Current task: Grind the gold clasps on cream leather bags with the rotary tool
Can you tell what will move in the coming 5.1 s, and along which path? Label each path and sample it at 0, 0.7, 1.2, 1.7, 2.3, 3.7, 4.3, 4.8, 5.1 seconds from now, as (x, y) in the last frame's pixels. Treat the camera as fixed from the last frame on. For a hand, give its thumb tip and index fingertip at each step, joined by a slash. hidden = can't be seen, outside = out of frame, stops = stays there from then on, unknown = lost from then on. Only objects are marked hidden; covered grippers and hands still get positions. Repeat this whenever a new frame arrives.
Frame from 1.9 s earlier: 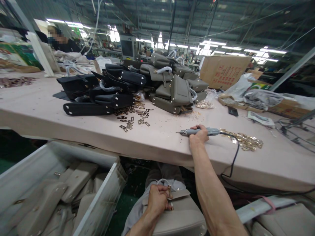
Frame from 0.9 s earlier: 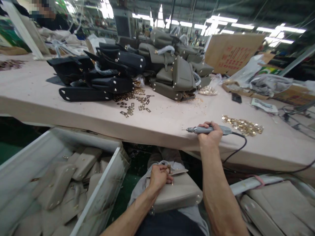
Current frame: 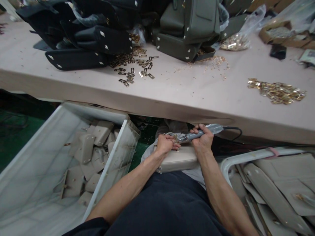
left hand: (178, 140)/(177, 139) (178, 141)/(177, 139) (179, 144)/(178, 140) (180, 144)/(179, 140) (181, 144)/(178, 140) (181, 146)/(180, 141) (180, 143)/(180, 141) (178, 143)/(178, 140) (178, 143)/(178, 140)

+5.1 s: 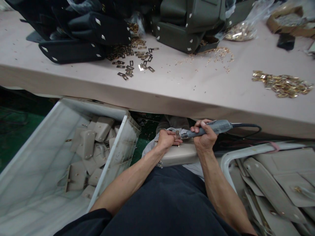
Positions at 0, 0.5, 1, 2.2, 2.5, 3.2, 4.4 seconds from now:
grey corded rotary tool: (206, 130) (207, 130) (206, 130) (206, 130) (206, 130) (205, 130) (200, 125)
right hand: (202, 123)/(205, 124) (204, 123)/(206, 124) (203, 124)/(205, 125) (204, 123)/(206, 124) (204, 123)/(205, 124) (203, 123)/(205, 124) (199, 118)/(201, 121)

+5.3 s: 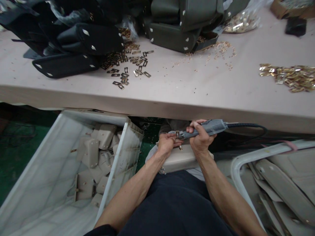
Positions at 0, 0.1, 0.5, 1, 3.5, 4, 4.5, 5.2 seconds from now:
grey corded rotary tool: (203, 130) (202, 130) (204, 132) (279, 64) (240, 64) (237, 64) (238, 64) (241, 64)
cream leather bag with gold clasp: (181, 158) (181, 158) (180, 160) (185, 153) (189, 156) stops
left hand: (177, 141)/(180, 136) (178, 141)/(180, 136) (178, 140)/(179, 135) (181, 136)/(179, 137) (177, 145)/(179, 148) stops
right hand: (195, 123)/(198, 124) (193, 124)/(196, 124) (196, 124)/(200, 124) (283, 46)/(285, 53) (242, 53)/(251, 56) (238, 53)/(247, 57) (240, 54)/(248, 56) (242, 55)/(251, 58)

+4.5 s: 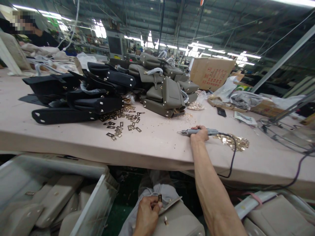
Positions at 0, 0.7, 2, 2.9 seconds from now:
grey corded rotary tool: (199, 132) (201, 132) (208, 141) (192, 196)
cream leather bag with gold clasp: (176, 220) (176, 222) (176, 230) outside
left hand: (161, 204)/(163, 209) (162, 205)/(164, 210) (162, 206)/(160, 215) (161, 213)/(165, 209)
right hand: (199, 127)/(203, 129) (200, 127)/(204, 130) (207, 133)/(211, 135) (185, 186)/(189, 188)

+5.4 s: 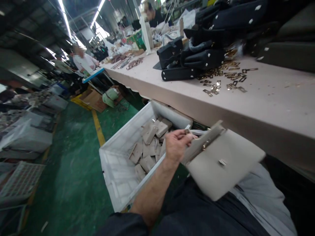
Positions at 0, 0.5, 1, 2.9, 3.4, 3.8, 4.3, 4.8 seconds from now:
cream leather bag with gold clasp: (221, 161) hidden hidden hidden hidden hidden (170, 143) (170, 143)
cream leather bag with gold clasp: hidden hidden hidden hidden hidden outside (306, 224) (271, 202)

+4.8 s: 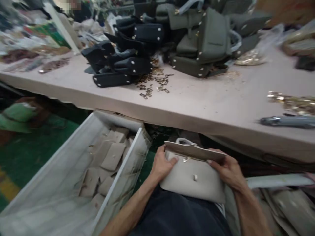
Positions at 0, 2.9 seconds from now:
cream leather bag with gold clasp: (193, 174) (211, 165)
right hand: (212, 162)/(211, 154) (209, 146)/(205, 145)

